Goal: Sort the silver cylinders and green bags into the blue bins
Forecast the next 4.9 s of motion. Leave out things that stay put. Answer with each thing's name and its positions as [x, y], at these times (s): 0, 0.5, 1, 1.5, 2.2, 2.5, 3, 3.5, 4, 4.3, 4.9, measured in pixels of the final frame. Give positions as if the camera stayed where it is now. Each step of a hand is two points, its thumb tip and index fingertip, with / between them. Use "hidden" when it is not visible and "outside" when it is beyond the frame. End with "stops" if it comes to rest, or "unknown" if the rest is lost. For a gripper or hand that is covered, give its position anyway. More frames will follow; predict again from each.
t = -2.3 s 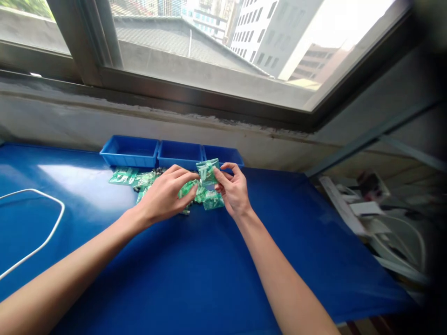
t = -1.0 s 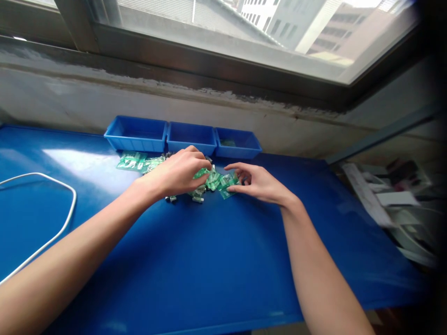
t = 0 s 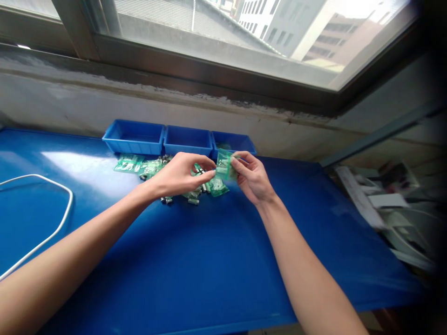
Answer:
green plastic bag: [224, 164] [212, 163] [227, 145] [227, 145] [227, 145] [227, 145] hidden hidden hidden hidden hidden
green plastic bag: [217, 187] [217, 187] [217, 187] [217, 186] [217, 166] [209, 171] [229, 151] [229, 146] [229, 146] [229, 146] hidden
green plastic bag: hidden hidden hidden hidden hidden hidden hidden [186, 166] [197, 151] [206, 158] [229, 142]
left hand: [216, 173]/[216, 171] [210, 156]/[203, 166] [202, 166]/[201, 164] [196, 172]/[199, 166] [205, 170]/[205, 165] [208, 160]/[204, 166] [197, 158]/[196, 161] [193, 168]/[193, 160] [190, 151]/[194, 153] [204, 153]/[205, 149] [197, 191]/[197, 174]
right hand: [231, 159]/[233, 158] [220, 166]/[223, 163] [228, 150]/[231, 150] [213, 184]/[212, 168] [219, 172]/[218, 147] [211, 177]/[213, 149] [226, 157]/[238, 161] [227, 159]/[225, 155] [218, 164]/[216, 163] [212, 166]/[212, 155] [233, 143]/[236, 147]

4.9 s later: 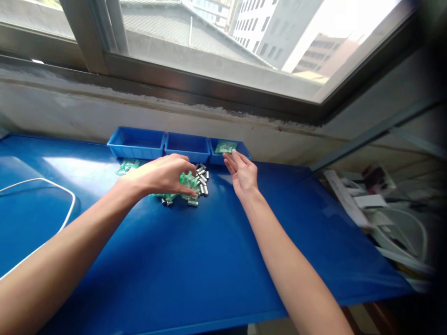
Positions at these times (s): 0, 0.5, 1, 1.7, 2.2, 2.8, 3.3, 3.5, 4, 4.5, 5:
green plastic bag: [189, 182] [197, 177] [201, 163] [223, 151] [224, 151] [224, 151] [224, 151] hidden hidden hidden hidden
green plastic bag: hidden hidden hidden [189, 176] [187, 180] [198, 166] [202, 165] [224, 148] stops
green plastic bag: hidden hidden hidden hidden hidden hidden hidden hidden [187, 179] [193, 166] [199, 167]
left hand: [196, 193]/[196, 177] [199, 181]/[198, 176] [207, 166]/[190, 173] [191, 176]/[191, 167] [186, 167]/[189, 167] [204, 159]/[200, 153] [201, 160]/[198, 159] [194, 165]/[192, 161] [192, 187]/[194, 173] [199, 160]/[194, 160] [208, 161]/[198, 164]
right hand: [230, 148]/[232, 152] [218, 159]/[217, 161] [213, 164]/[205, 170] [228, 156]/[232, 153] [228, 159]/[229, 157] [212, 165]/[207, 163] [209, 167]/[210, 168] [225, 157]/[228, 155] [221, 161]/[219, 161] [216, 162]/[213, 163] [207, 170]/[208, 168]

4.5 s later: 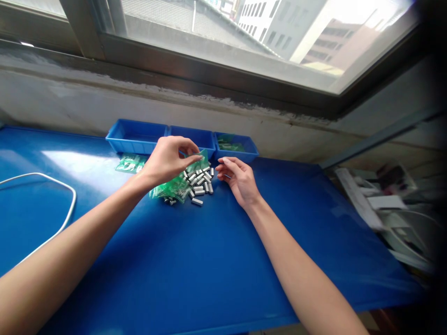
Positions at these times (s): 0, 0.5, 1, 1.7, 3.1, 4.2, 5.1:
green plastic bag: [198, 163] [205, 164] [227, 143] [229, 142] hidden hidden hidden
green plastic bag: hidden hidden [178, 177] [181, 168] [229, 140] stops
green plastic bag: hidden hidden hidden [180, 193] [180, 193] [182, 192] [200, 171]
left hand: [205, 157]/[199, 156] [215, 158]/[203, 160] [182, 191]/[184, 169] [175, 172]/[189, 167] [202, 175]/[200, 165] [191, 184]/[196, 183] [205, 160]/[203, 158]
right hand: [223, 159]/[219, 160] [213, 168]/[213, 165] [230, 156]/[233, 148] [225, 160]/[221, 156] [231, 152]/[235, 150] [230, 154]/[224, 156] [208, 172]/[208, 170]

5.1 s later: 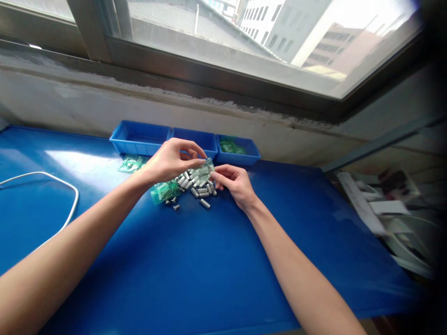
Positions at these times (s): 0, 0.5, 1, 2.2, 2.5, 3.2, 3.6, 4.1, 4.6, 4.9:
green plastic bag: [203, 173] [232, 146] [230, 146] [230, 146] [230, 146] [230, 146] hidden hidden hidden hidden
green plastic bag: [165, 192] [165, 192] [162, 191] [181, 180] [198, 174] [210, 159] [231, 143] stops
green plastic bag: hidden hidden hidden hidden hidden hidden [182, 171] [185, 167] [196, 153] [211, 162]
left hand: [208, 163]/[205, 160] [198, 174]/[198, 169] [174, 192]/[175, 171] [169, 181]/[183, 176] [187, 172]/[195, 167] [202, 164]/[199, 160] [185, 180]/[190, 166] [181, 168]/[189, 162] [197, 154]/[202, 153] [212, 159]/[211, 155]
right hand: [210, 174]/[210, 173] [235, 155]/[238, 155] [230, 159]/[230, 152] [203, 173]/[201, 173] [212, 166]/[204, 171] [215, 166]/[216, 166] [237, 151]/[236, 147] [235, 154]/[230, 155] [233, 155]/[226, 157] [214, 166]/[211, 164]

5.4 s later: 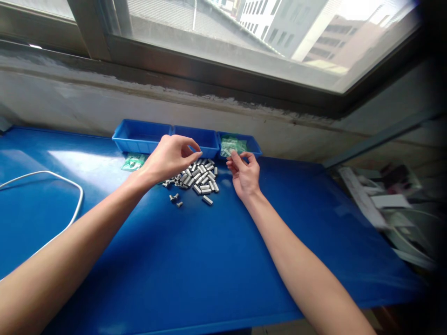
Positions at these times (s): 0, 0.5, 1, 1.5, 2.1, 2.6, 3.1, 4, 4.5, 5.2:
green plastic bag: [133, 163] [133, 163] [133, 163] [133, 163] hidden hidden [159, 169] [207, 156] [217, 154] [238, 141]
green plastic bag: [155, 179] [155, 179] [155, 179] [155, 179] [155, 179] [155, 179] [169, 176] [195, 171] [196, 178] [210, 170]
left hand: [204, 155]/[201, 155] [203, 158]/[203, 161] [202, 160]/[203, 161] [191, 165]/[190, 166] [181, 168]/[183, 167] [151, 178]/[159, 156] [153, 177]/[159, 167] [203, 162]/[196, 162] [206, 166]/[194, 169] [212, 165]/[207, 161]
right hand: [231, 151]/[239, 155] [237, 148]/[243, 145] [230, 154]/[233, 141] [228, 155]/[231, 142] [206, 171]/[199, 164] [193, 184]/[186, 175] [192, 185]/[186, 177] [209, 166]/[217, 158] [224, 158]/[226, 158] [237, 150]/[228, 156]

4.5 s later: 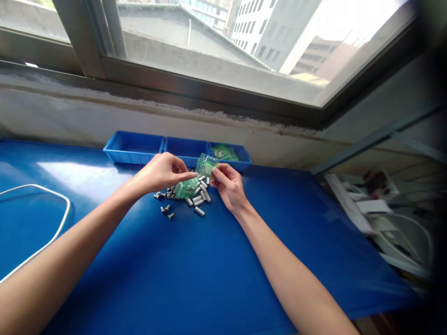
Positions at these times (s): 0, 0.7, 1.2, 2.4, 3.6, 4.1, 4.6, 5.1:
green plastic bag: [206, 166] [226, 153] [226, 153] hidden hidden hidden hidden hidden
green plastic bag: [186, 189] [200, 181] [199, 176] [224, 153] [224, 153] [224, 153] [224, 153] hidden
silver cylinder: hidden hidden hidden hidden hidden hidden [182, 187] [194, 151]
left hand: [196, 177]/[185, 180] [201, 176]/[198, 172] [198, 168]/[193, 168] [184, 194]/[186, 167] [171, 197]/[179, 182] [171, 199]/[178, 191] stops
right hand: [213, 169]/[215, 168] [226, 161]/[218, 167] [203, 176]/[207, 174] [194, 206]/[197, 170] [185, 201]/[187, 198] [188, 201]/[187, 202] [179, 194]/[183, 185] [192, 154]/[198, 154]

